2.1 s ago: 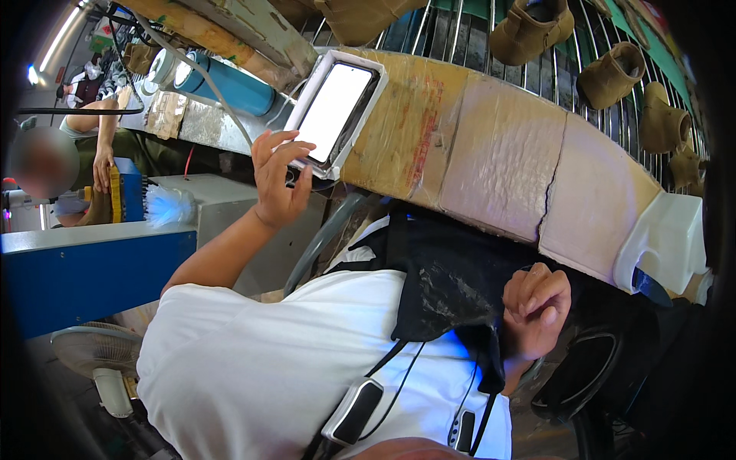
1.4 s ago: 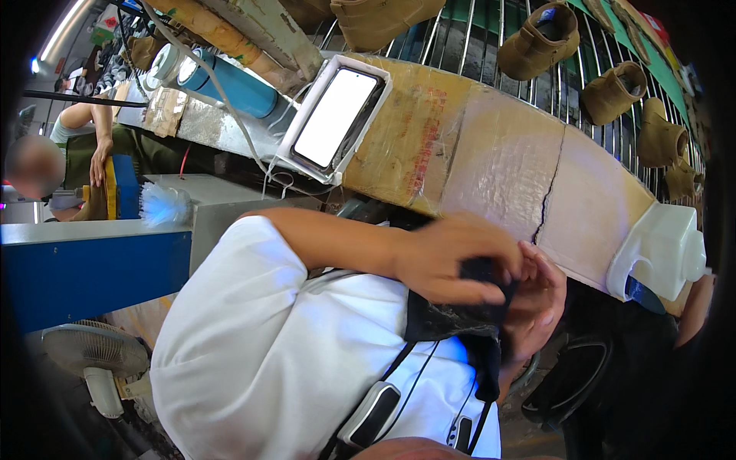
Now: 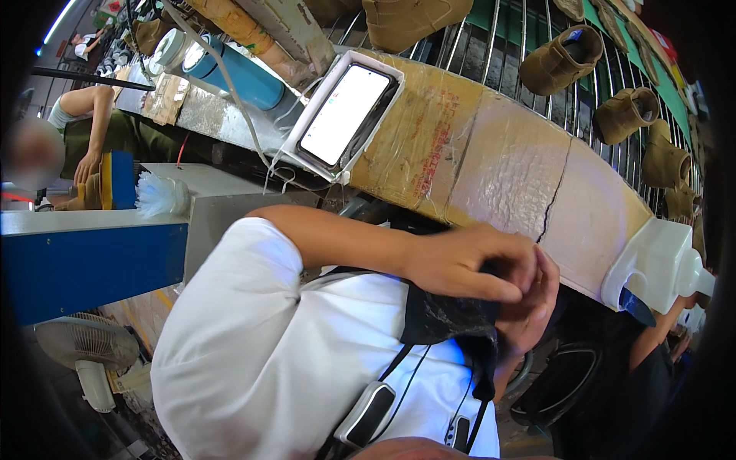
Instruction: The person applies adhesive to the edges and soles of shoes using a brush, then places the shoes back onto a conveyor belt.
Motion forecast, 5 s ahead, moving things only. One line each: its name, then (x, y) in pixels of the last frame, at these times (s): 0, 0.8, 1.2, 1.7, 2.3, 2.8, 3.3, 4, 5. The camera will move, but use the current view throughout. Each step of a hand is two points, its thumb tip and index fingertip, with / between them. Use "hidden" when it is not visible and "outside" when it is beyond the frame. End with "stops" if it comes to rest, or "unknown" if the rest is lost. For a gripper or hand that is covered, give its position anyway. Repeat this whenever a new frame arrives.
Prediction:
left hand: (508, 302)/(514, 290) (565, 309)/(543, 298) outside/(390, 446) unknown
right hand: (546, 309)/(537, 247) (582, 301)/(584, 280) (590, 294)/(586, 281) (591, 292)/(583, 279) (587, 288)/(579, 276) (519, 346)/(499, 332) (485, 350)/(462, 339) (510, 305)/(491, 292) (519, 303)/(504, 293)

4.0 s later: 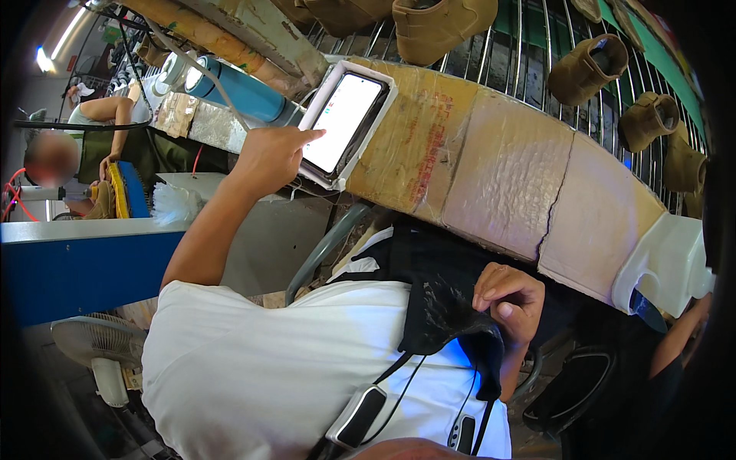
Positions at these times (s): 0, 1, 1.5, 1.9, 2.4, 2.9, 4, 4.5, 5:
left hand: (301, 144)/(322, 132) (324, 98)/(338, 88) (300, 134)/(321, 121) (310, 108)/(330, 97) (317, 100)/(333, 90) (312, 107)/(329, 97) unknown
right hand: (504, 312)/(487, 297) (515, 310)/(500, 298) (520, 306)/(505, 295) (521, 310)/(508, 297) (523, 305)/(508, 294) (523, 300)/(508, 289) (506, 316)/(495, 304) (513, 311)/(504, 301) (543, 293)/(535, 282)

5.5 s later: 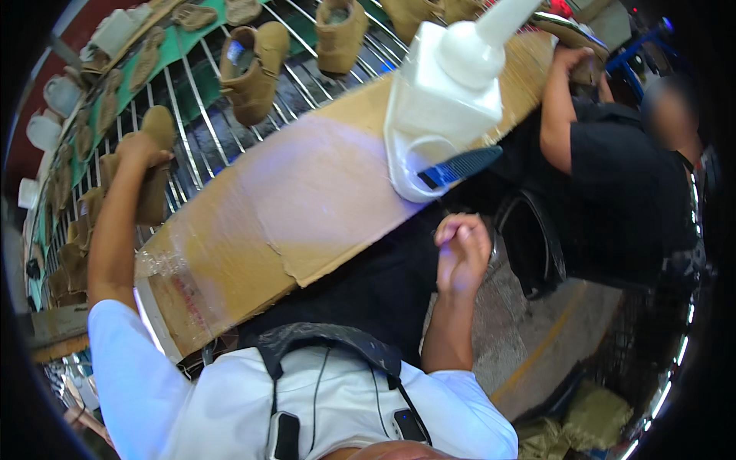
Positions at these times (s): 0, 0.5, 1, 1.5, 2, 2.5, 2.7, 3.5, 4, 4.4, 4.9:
blue glue brush: (460, 168) (457, 172) (436, 163) (464, 165) (478, 173) (335, 206) (333, 180) (331, 242) (330, 232) (344, 247) (353, 291)
tan suede ankle boot: (149, 170) (147, 150) (179, 147) (216, 185) (266, 288) (283, 287) stops
left hand: (166, 158)/(142, 132) (153, 164)/(131, 110) (239, 211)/(204, 167) (226, 239)/(211, 185) (259, 249)/(248, 216) (272, 273)/(267, 256) (269, 272)/(270, 259) (271, 273)/(274, 263) (273, 272)/(276, 261) (272, 272)/(276, 261) (272, 269)/(274, 253)
right hand: (463, 231)/(454, 224) (449, 176)/(461, 168) (430, 171)/(435, 160) (453, 173)/(460, 167) (476, 173)/(477, 174) (351, 198)/(343, 196) (341, 176)/(340, 177) (343, 247)/(343, 235) (344, 239)/(345, 225) (354, 258)/(356, 241) (362, 307)/(362, 282)

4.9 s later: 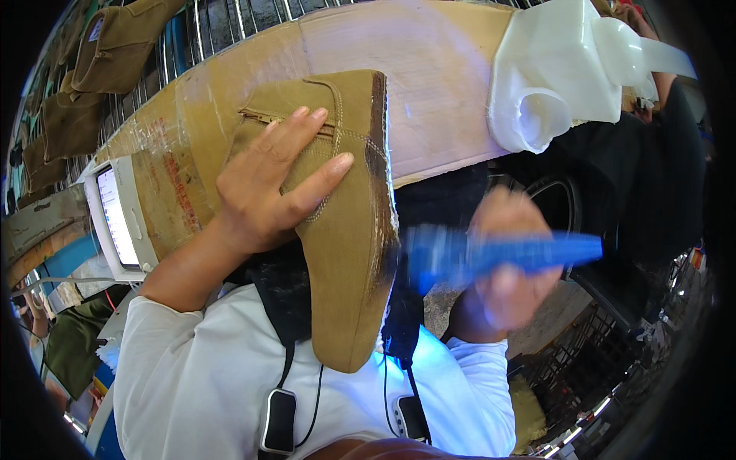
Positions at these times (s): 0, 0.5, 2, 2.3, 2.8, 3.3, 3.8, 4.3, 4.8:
blue glue brush: (500, 254) (516, 212) (628, 285) (648, 252) (611, 176) (555, 149) (554, 107) (556, 203) (526, 253)
tan suede ankle boot: (338, 207) (352, 216) (450, 169) (451, 100) (318, 31) (336, 143) (385, 175) (380, 159) (382, 173)
left hand: (326, 174)/(347, 154) (333, 173)/(365, 139) (392, 140)/(443, 45) (376, 116)/(438, 4) (289, 103)/(302, 29) (318, 195)/(315, 80) (342, 243)/(364, 112) (346, 238)/(356, 88) (360, 218)/(361, 78)
right hand: (481, 270)/(480, 234) (513, 246)/(510, 202) (634, 346)/(623, 265) (634, 299)/(655, 235) (608, 177)/(610, 165) (545, 149)/(551, 143) (580, 115)/(569, 104) (571, 229)/(563, 184) (525, 289)/(529, 234)

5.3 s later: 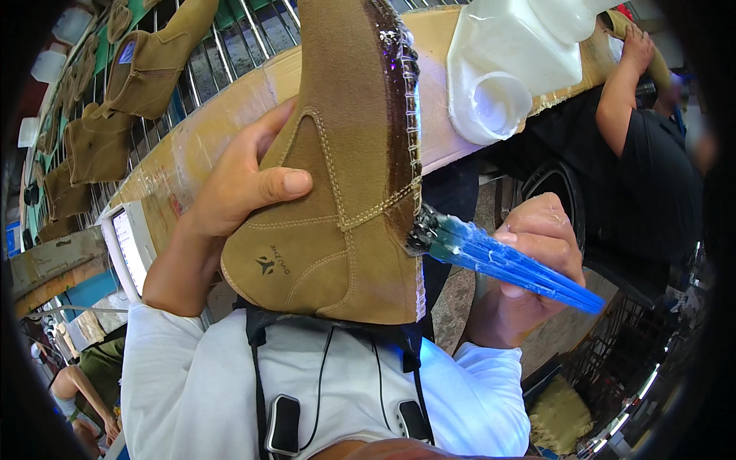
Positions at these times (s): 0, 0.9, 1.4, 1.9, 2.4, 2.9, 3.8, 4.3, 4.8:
blue glue brush: (504, 260) (523, 119) (488, 164) (484, 172) (478, 241) (491, 309) (469, 316) (473, 227) (346, 215)
tan suede ankle boot: (345, 184) (317, 183) (313, 176) (312, 179) (297, 186) (293, 193) (267, 183) (261, 184) (272, 189)
left hand: (319, 179)/(332, 103) (279, 151)/(306, 113) (287, 139)/(312, 110) (280, 144)/(303, 114) (250, 127)/(290, 114) (237, 117)/(288, 111) (244, 165)/(296, 146) (227, 177)/(279, 154) (229, 173)/(283, 150)
right hand: (483, 285)/(502, 235) (516, 124)/(525, 113) (502, 166)/(501, 147) (469, 192)/(483, 159) (476, 276)/(481, 225) (477, 331)/(515, 283) (472, 319)/(508, 291) (487, 266)/(475, 191) (410, 213)/(391, 192)

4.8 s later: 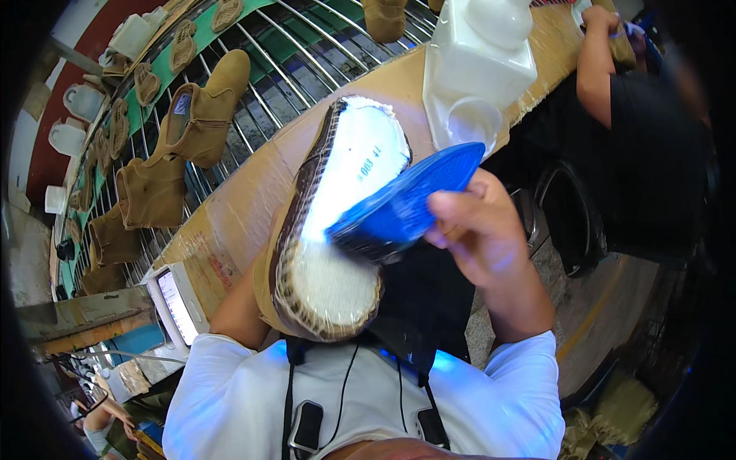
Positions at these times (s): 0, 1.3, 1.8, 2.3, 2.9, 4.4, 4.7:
blue glue brush: (405, 202) (489, 161) (485, 163) (487, 168) (472, 186) (348, 128) (348, 136)
tan suede ankle boot: (331, 219) (293, 24) (315, 36) stops
tan suede ankle boot: (205, 113) (205, 113) (205, 113) (208, 96) (257, 59) stops
tan suede ankle boot: (151, 190) (151, 190) (151, 190) (151, 190) (168, 169) (300, 196) hidden
left hand: (297, 204)/(337, 184) (294, 16)/(290, 20) outside (221, 122)/(198, 106) (196, 146)/(171, 109) (316, 193)/(299, 144) unknown
right hand: (448, 186)/(431, 182) (487, 175)/(500, 152) (484, 177)/(495, 154) (538, 200)/(511, 162) (534, 209)/(499, 175) (356, 143)/(358, 113) (357, 159)/(353, 125)

